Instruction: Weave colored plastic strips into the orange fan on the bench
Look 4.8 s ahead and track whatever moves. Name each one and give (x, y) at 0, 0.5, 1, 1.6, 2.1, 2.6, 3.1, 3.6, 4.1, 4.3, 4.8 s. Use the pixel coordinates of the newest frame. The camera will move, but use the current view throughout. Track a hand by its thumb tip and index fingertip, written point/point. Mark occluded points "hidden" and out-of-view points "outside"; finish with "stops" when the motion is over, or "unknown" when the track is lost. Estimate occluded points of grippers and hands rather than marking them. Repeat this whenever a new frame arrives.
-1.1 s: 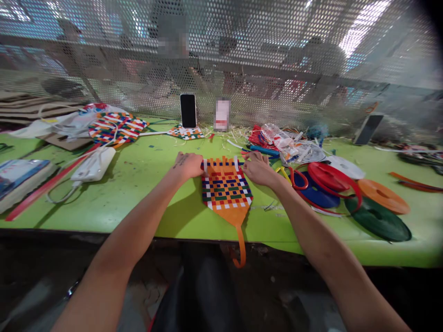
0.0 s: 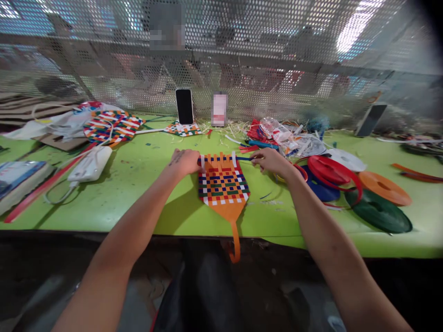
long blue plastic strip: (246, 160) (245, 162) (239, 164) (241, 166) (242, 168) (246, 162) (235, 159) (236, 158) (235, 159) (237, 158) (239, 160)
left hand: (206, 171)/(198, 165) (204, 171)/(200, 162) (205, 165)/(204, 162) (205, 165)/(201, 161) (205, 181)/(203, 162) (208, 179)/(201, 166) (209, 177)/(203, 168) (211, 179)/(205, 167) (212, 181)/(207, 169) stops
right hand: (251, 163)/(249, 162) (251, 164)/(250, 167) (239, 170)/(246, 169) (249, 169)/(254, 170) (248, 172)/(254, 173) (260, 153)/(265, 148) (233, 177)/(236, 170) (233, 180)/(233, 171) (234, 180)/(234, 173) (233, 181)/(234, 174) (235, 180)/(234, 177)

